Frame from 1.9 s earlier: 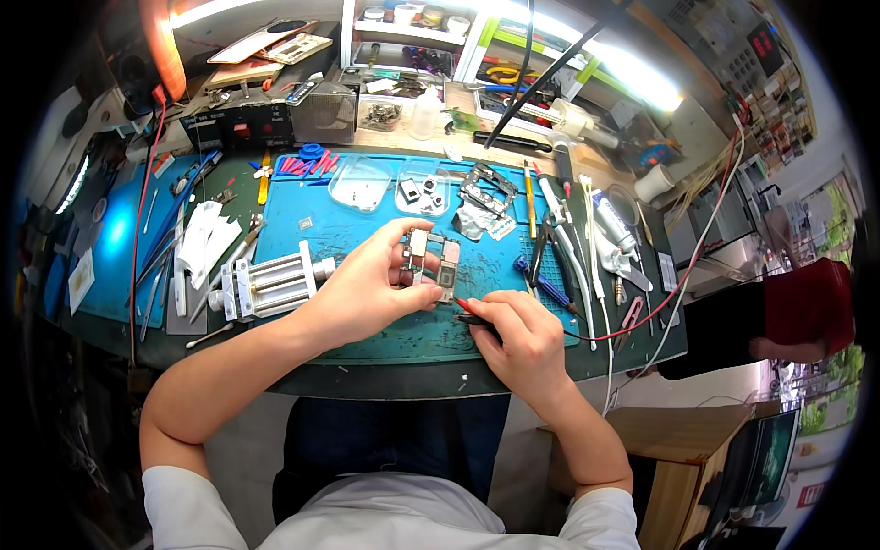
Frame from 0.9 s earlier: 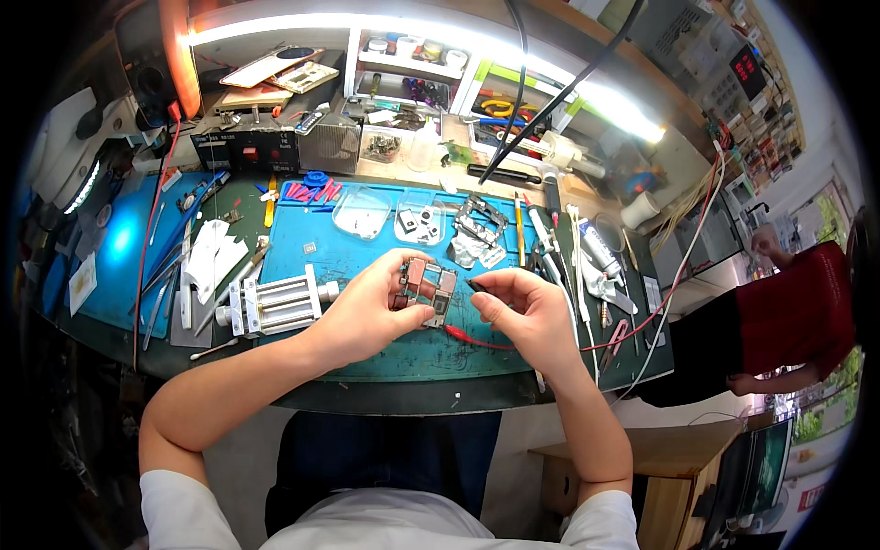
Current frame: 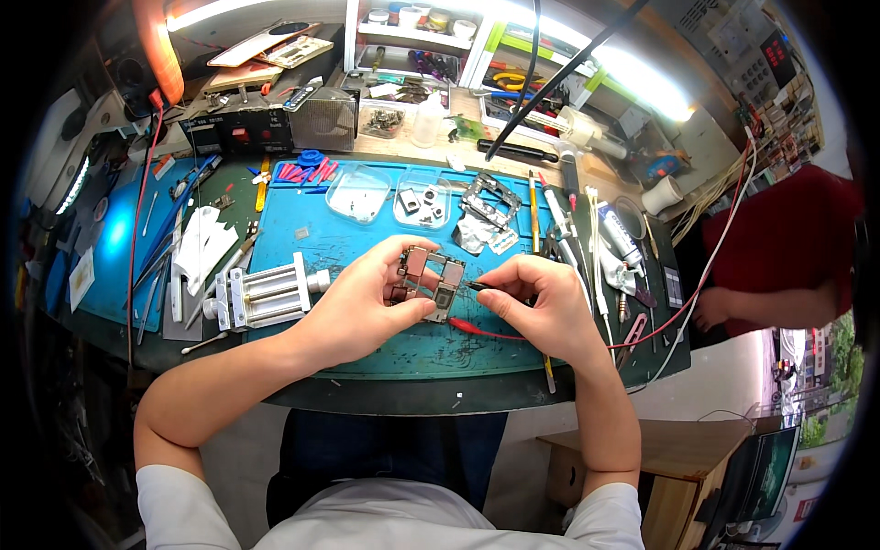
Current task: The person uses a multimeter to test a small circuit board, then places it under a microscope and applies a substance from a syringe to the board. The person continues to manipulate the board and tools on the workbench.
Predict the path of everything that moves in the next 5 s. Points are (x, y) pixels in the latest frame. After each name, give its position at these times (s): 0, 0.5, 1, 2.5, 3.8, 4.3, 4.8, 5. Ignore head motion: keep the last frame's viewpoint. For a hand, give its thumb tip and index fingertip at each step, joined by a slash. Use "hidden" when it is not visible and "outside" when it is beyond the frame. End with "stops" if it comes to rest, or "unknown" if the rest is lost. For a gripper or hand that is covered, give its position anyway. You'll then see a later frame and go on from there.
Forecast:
small phone circuit board: (430, 282) (430, 284) (430, 283) (423, 281) (439, 293) (421, 297) stops
black test lead clip: (478, 286) (471, 293) (470, 290) (479, 309) stops
metal tweezers: hidden hidden hidden hidden (594, 250) (603, 224) (549, 218) (532, 231)
left hand: (432, 309)/(437, 253) (430, 309)/(436, 264) (430, 305)/(433, 268) (429, 303)/(434, 267) (438, 289)/(445, 272) (437, 284)/(440, 268) (442, 286)/(441, 270) (445, 293)/(447, 278)
right hand: (484, 298)/(488, 289) (482, 302)/(486, 293) (478, 299)/(485, 292) (622, 234)/(620, 220) (590, 287)/(598, 277) (565, 237)/(582, 220) (502, 241)/(496, 232) (496, 254)/(486, 243)

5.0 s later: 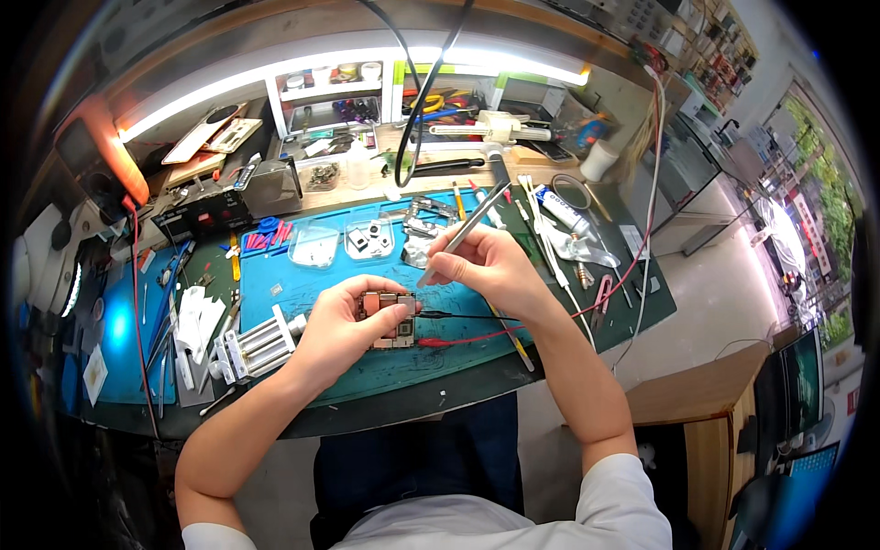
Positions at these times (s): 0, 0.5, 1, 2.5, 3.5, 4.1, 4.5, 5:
metal tweezers: (463, 232) (450, 237) (442, 230) (428, 231) (434, 232) (446, 240) (448, 237) (530, 217)
left hand: (405, 307)/(407, 294) (403, 305)/(406, 294) (397, 296)/(396, 294) (392, 294)/(390, 298) (395, 293)/(395, 293) (404, 309)/(403, 297) stops
right hand: (436, 261)/(428, 255) (423, 270)/(416, 266) (413, 268)/(410, 269) (402, 269)/(401, 269) (408, 268)/(407, 266) (420, 269)/(413, 267) (423, 263)/(414, 262) (527, 250)/(534, 238)

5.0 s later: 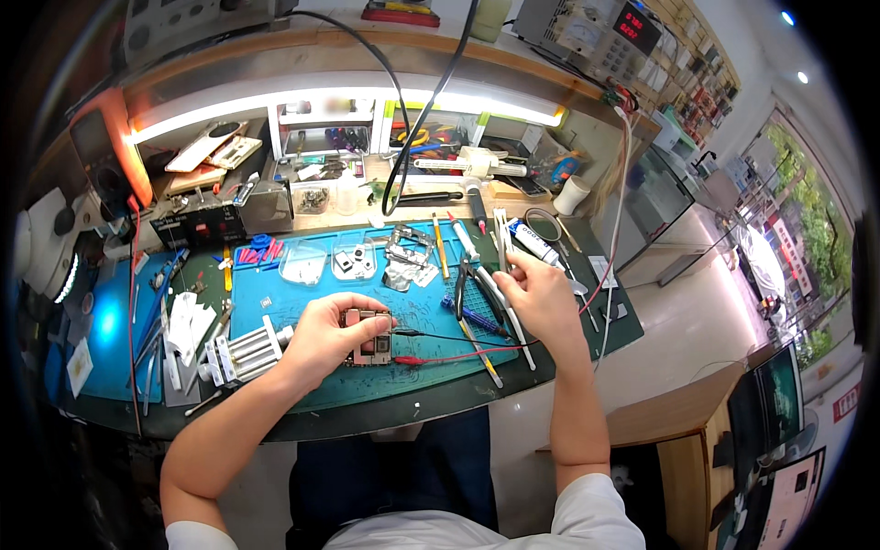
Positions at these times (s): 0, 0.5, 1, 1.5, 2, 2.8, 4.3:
black test lead clip: (407, 331) (407, 331) (407, 331) (407, 331) (394, 330) stops
left hand: (386, 324)/(382, 316) (383, 322)/(381, 307) (385, 321)/(380, 305) (382, 320)/(376, 304) (375, 320)/(373, 302) (374, 337)/(375, 309) (380, 335)/(379, 308)
right hand: (497, 278)/(504, 267) (486, 286)/(493, 280) (417, 374)/(422, 355) (413, 360)/(420, 342) (402, 338)/(409, 330) stops

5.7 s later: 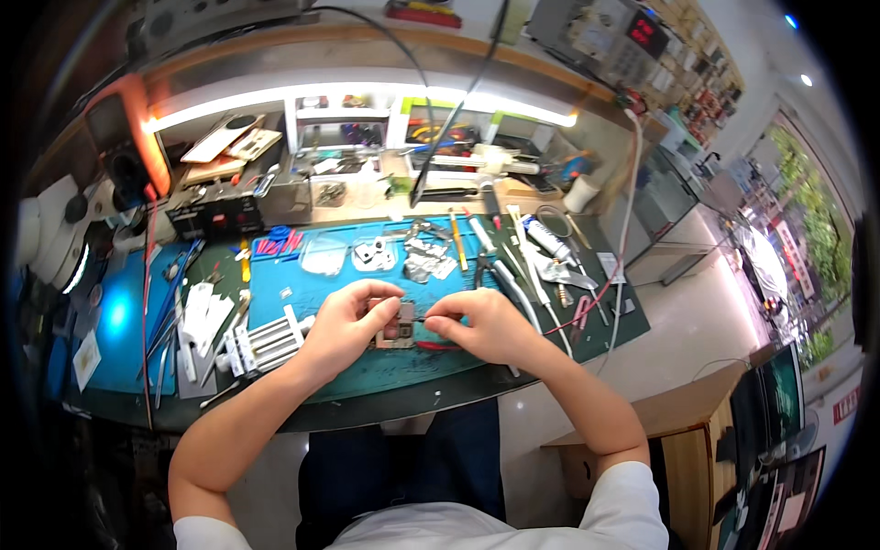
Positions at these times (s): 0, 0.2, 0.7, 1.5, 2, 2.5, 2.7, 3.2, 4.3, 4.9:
metal tweezers: hidden hidden hidden hidden hidden hidden hidden hidden (551, 240) (453, 265)
left hand: (394, 305)/(400, 297) (386, 297)/(398, 301) (398, 326)/(399, 302) (401, 329)/(397, 311) (403, 330)/(400, 310) (406, 333)/(404, 309) (406, 332)/(403, 309) (402, 330)/(401, 309) (402, 314)/(410, 308) (403, 314)/(410, 314)
right hand: (430, 326)/(431, 320) (428, 327)/(428, 321) (428, 326)/(430, 319) (428, 328)/(433, 323) (435, 325)/(436, 323) (431, 325)/(433, 322) (430, 325)/(434, 323) (493, 245)/(490, 237) (531, 267)/(534, 251) (432, 286)/(425, 283)

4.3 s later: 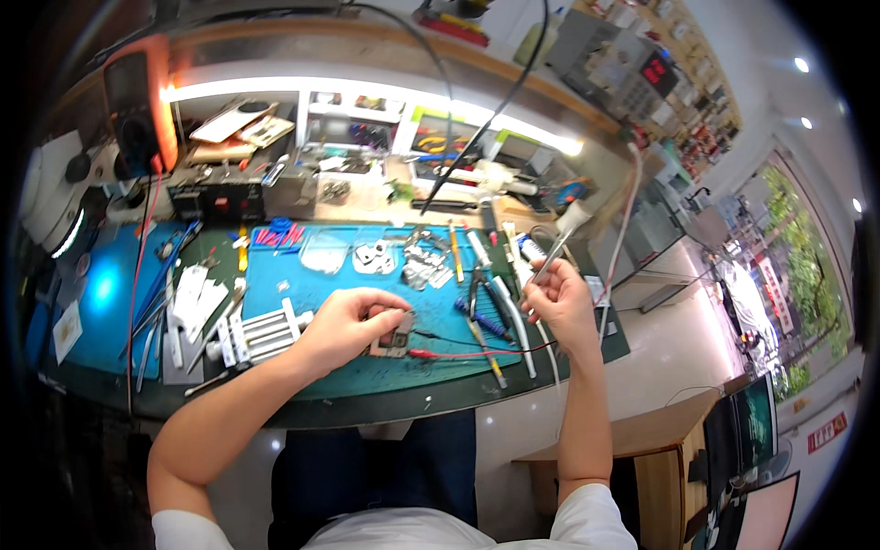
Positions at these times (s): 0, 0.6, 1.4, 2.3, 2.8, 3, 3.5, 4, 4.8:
metal tweezers: (549, 261) (456, 275) (444, 277) (449, 283) (451, 283) (453, 284) (450, 284) (497, 316) hidden
right hand: (528, 285)/(531, 270) (435, 294)/(427, 290) (424, 296)/(416, 293) (421, 294)/(412, 290) (422, 294)/(414, 292) (423, 296)/(418, 291) (427, 294)/(423, 289) (474, 330)/(462, 324) (419, 339)/(423, 330)

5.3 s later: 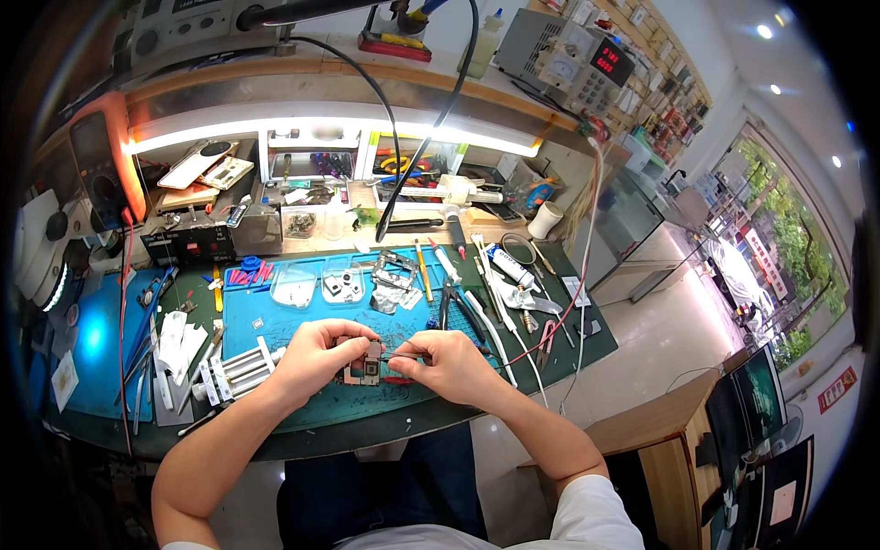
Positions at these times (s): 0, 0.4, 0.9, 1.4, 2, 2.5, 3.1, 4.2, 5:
metal tweezers: hidden hidden (442, 314) (429, 309) (426, 307) (424, 308) (425, 311) (429, 304) (421, 316)
right hand: (394, 368)/(399, 357) (436, 319)/(426, 329) (412, 327)/(404, 321) (398, 325)/(388, 325) (393, 329)/(382, 327) (390, 330)/(380, 328) (388, 329)/(378, 326) (393, 323)/(391, 319) (406, 396)/(401, 376)

